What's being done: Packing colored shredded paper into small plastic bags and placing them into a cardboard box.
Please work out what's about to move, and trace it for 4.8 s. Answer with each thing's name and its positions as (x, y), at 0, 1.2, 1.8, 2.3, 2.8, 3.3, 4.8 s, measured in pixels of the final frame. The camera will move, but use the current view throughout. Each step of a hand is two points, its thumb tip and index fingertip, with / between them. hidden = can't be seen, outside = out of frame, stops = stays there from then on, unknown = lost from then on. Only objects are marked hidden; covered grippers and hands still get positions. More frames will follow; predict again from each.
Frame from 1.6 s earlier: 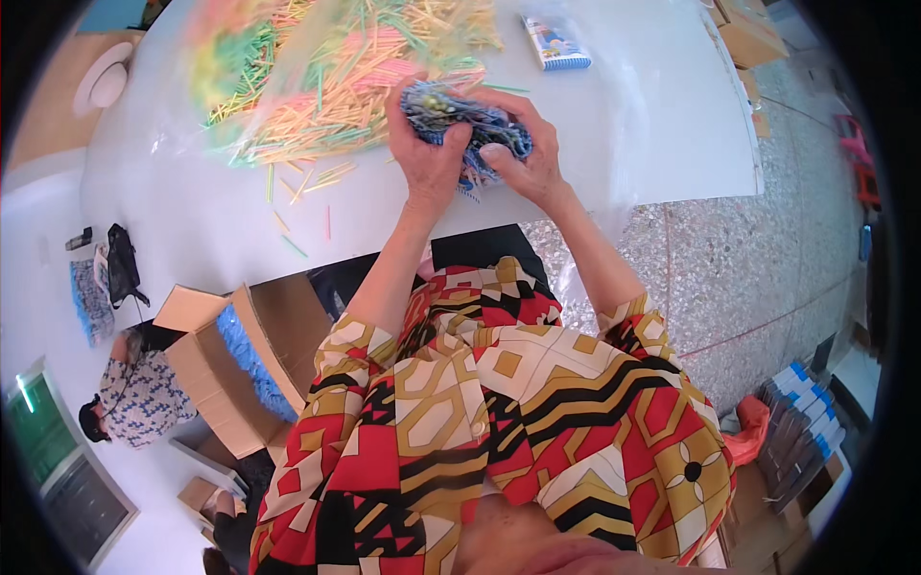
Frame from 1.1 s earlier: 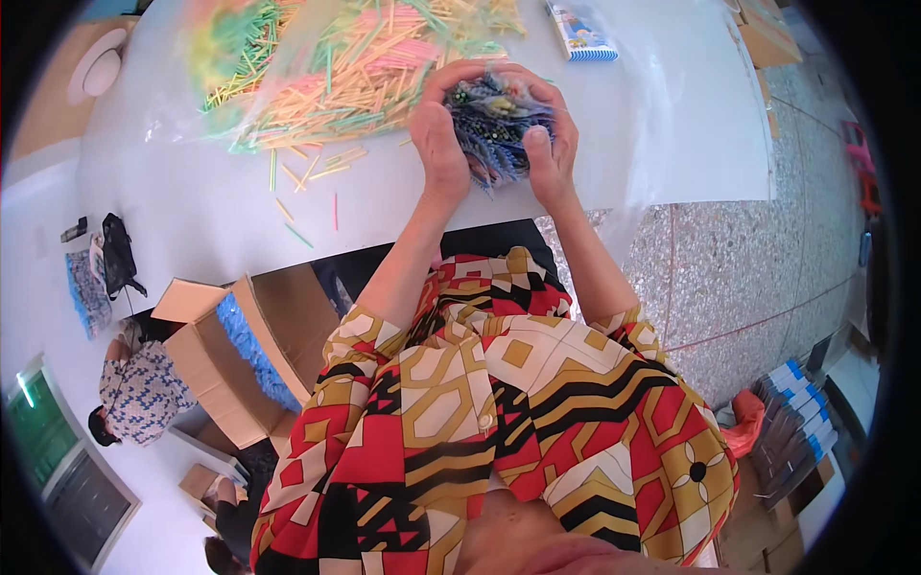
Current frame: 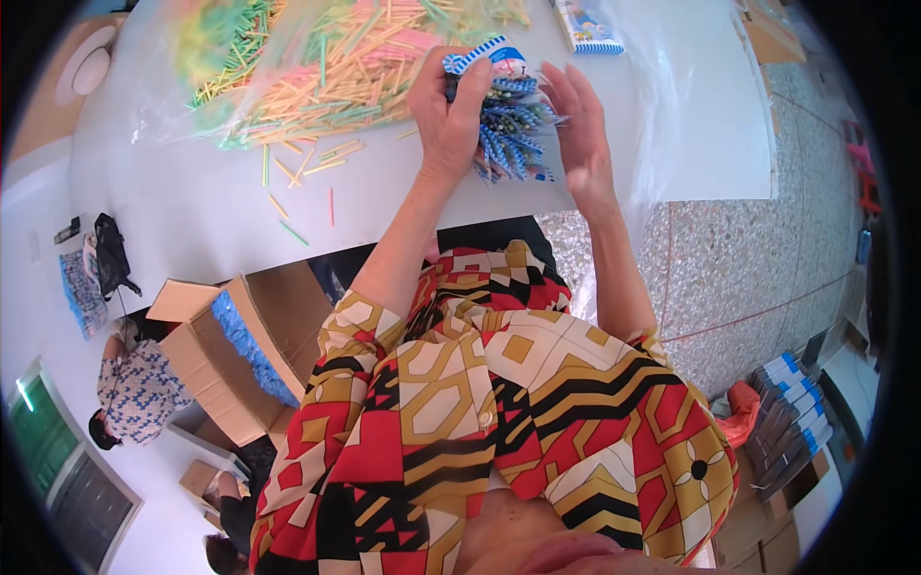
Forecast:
bundle of filled blue packets: (507, 118) (437, 162) (427, 145) (432, 145) (465, 110) (212, 293) (302, 347)
left hand: (483, 66)/(478, 65) (344, 157)/(413, 115) (337, 147)/(387, 110) (360, 149)/(387, 114) (470, 157)/(408, 89) (227, 321)/(200, 278) (328, 345)/(321, 321)
right hand: (567, 182)/(570, 70) (451, 200)/(443, 115) (451, 191)/(449, 102) (441, 192)/(445, 98) (473, 148)/(468, 110) (239, 313)/(201, 269) (300, 263)/(287, 255)

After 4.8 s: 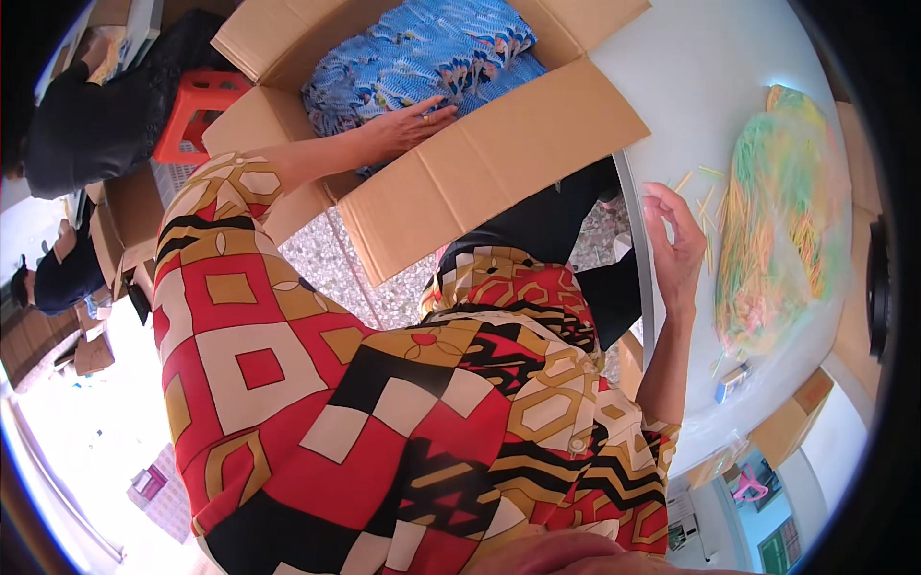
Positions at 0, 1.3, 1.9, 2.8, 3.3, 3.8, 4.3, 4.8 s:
stack of empty blue and white packets: (732, 382) hidden (728, 371) (698, 346) (683, 295) (660, 156) (647, 189) (670, 229)
left hand: (416, 145)/(454, 136) (428, 59)/(444, 50) (690, 227)/(703, 242) (724, 339)/(714, 341) (711, 262)/(708, 283) (676, 117)/(687, 131) (663, 153)/(670, 160) (689, 214)/(684, 208)
right hand: (648, 212)/(648, 189) (741, 371)/(751, 367) (716, 368)/(735, 390) (693, 371)/(705, 369) (666, 353)/(670, 342) (692, 400)/(699, 392) (623, 212)/(637, 181) (715, 216)/(732, 194)

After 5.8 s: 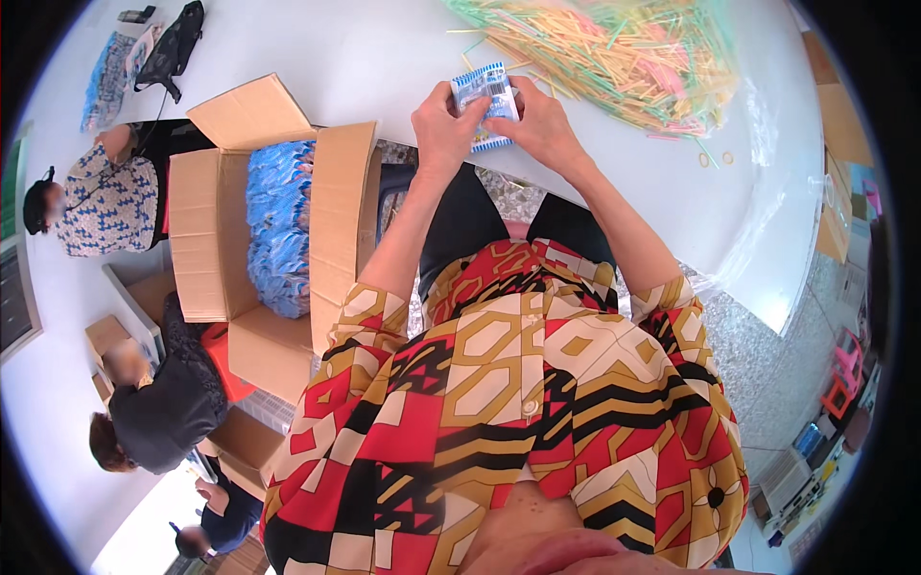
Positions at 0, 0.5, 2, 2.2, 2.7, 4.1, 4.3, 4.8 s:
single blue and white packet: hidden hidden (488, 112) (491, 111) (524, 128) (590, 178) (587, 183) (579, 162)
left hand: (481, 105)/(464, 103) (487, 106)/(462, 100) (514, 128)/(466, 82) (519, 138)/(485, 94) (514, 143)/(505, 107) (591, 182)/(602, 190) (589, 184)/(591, 183) (589, 175)/(583, 165)
right hand: (487, 126)/(502, 88) (501, 100)/(496, 58) (494, 100)/(512, 95) (502, 114)/(522, 109) (544, 124)/(537, 113) (604, 164)/(605, 154) (600, 169)/(599, 145) (604, 155)/(605, 131)

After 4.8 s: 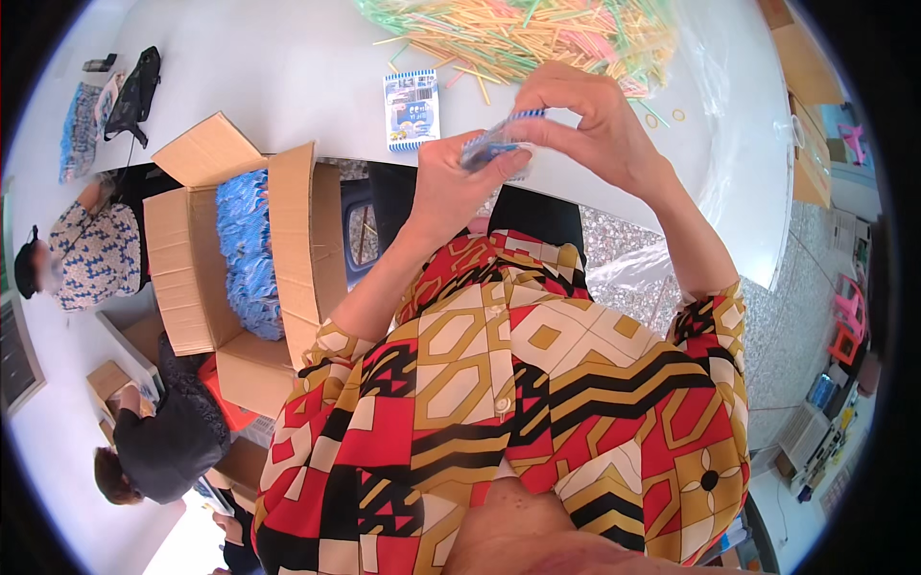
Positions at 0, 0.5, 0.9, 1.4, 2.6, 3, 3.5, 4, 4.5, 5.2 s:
single blue and white packet: (501, 144) (497, 156) (490, 140) (478, 152) (465, 102) outside outside (624, 64) (594, 135) (548, 173)
large clear bag of colored sticks: (525, 32) (525, 32) (525, 32) (525, 32) outside outside outside outside outside outside
left hand: (516, 155)/(512, 146) (499, 156)/(485, 166) (499, 151)/(465, 162) (496, 162)/(484, 147) (496, 105)/(490, 108) outside outside (608, 67)/(605, 55) (580, 116)/(581, 104) (529, 169)/(538, 159)
right hand: (522, 130)/(517, 106) (523, 143)/(514, 113) (529, 145)/(525, 125) (516, 175)/(506, 164) outside outside outside outside (705, 35)/(702, 31) (633, 78)/(629, 56)

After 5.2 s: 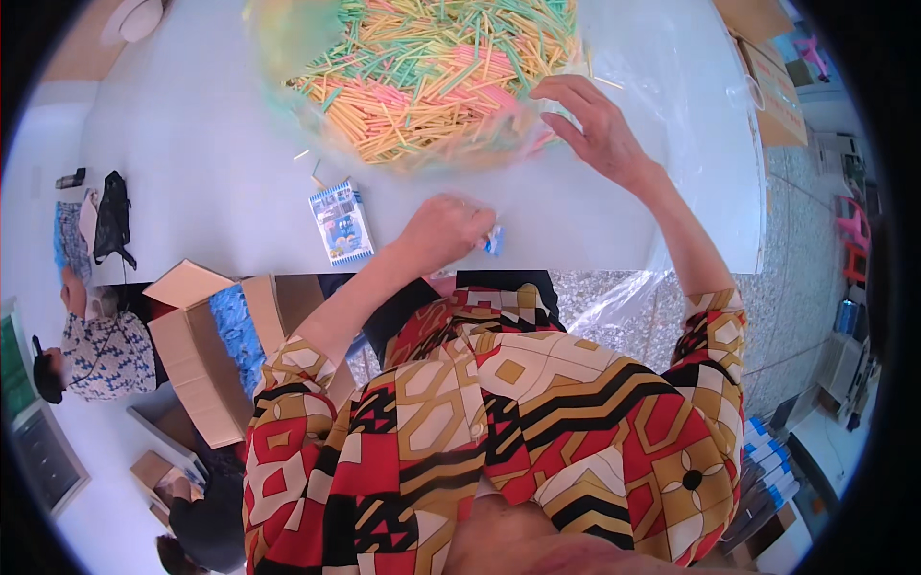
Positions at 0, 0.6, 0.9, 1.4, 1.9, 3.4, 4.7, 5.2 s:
single blue and white packet: (491, 237) (429, 190) (432, 186) (412, 219) (402, 231) (414, 217) (444, 244) (454, 243)
large clear bag of colored sticks: (424, 72) (405, 57) stops
left hand: (472, 237)/(476, 227) (441, 188)/(441, 176) (452, 200)/(449, 177) (439, 223)/(430, 204) (447, 227)/(442, 221) (449, 214)/(444, 217) (482, 246)/(478, 248) (490, 245)/(485, 249)
right hand: (552, 114)/(541, 93) (479, 69)/(472, 50) (440, 192)/(431, 166) (431, 252)/(422, 242) (418, 259)/(408, 250) outside (553, 160)/(544, 150) (564, 156)/(554, 147)

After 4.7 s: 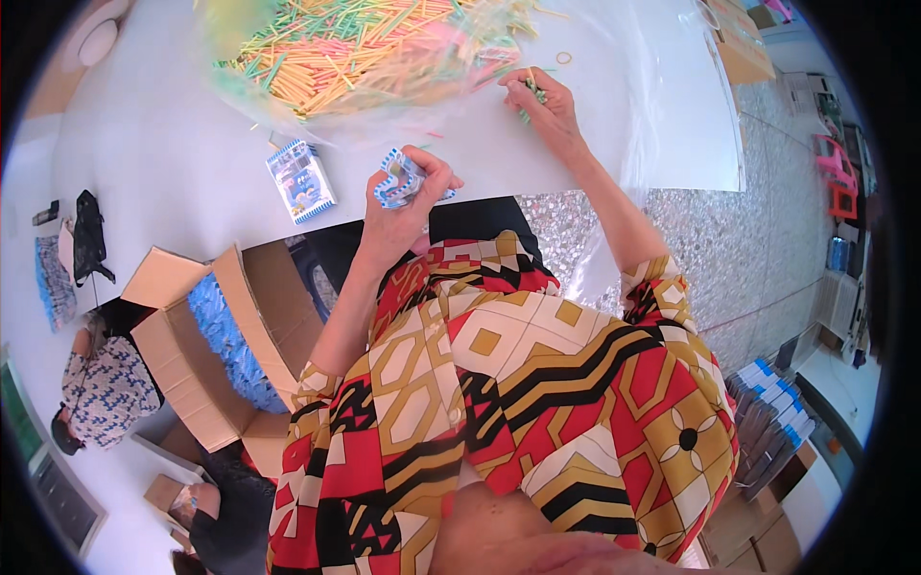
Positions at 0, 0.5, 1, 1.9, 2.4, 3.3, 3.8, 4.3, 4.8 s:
single blue and white packet: (403, 178) (413, 177) (434, 173) (442, 158) (443, 151) (409, 111) (383, 134) (387, 92) (306, 136)
handful of green and yellow sticks: (530, 95) (544, 93) (480, 129) (450, 153) (438, 136) (400, 75) (365, 84) (385, 93) (311, 142)
left hand: (443, 175)/(440, 178) (452, 174)/(448, 179) (470, 177)/(458, 178) (467, 164)/(461, 155) (456, 159)/(441, 147) (424, 99)/(417, 88) (391, 132)/(366, 53) (375, 132)/(330, 52) (276, 144)/(281, 148)
right hand: (508, 87)/(498, 80) (519, 82)/(507, 76) (511, 24)/(470, 40) (481, 106)/(439, 105) (424, 88)/(393, 103) outside (398, 96)/(381, 84) (413, 76)/(402, 67) (379, 93)/(368, 84)

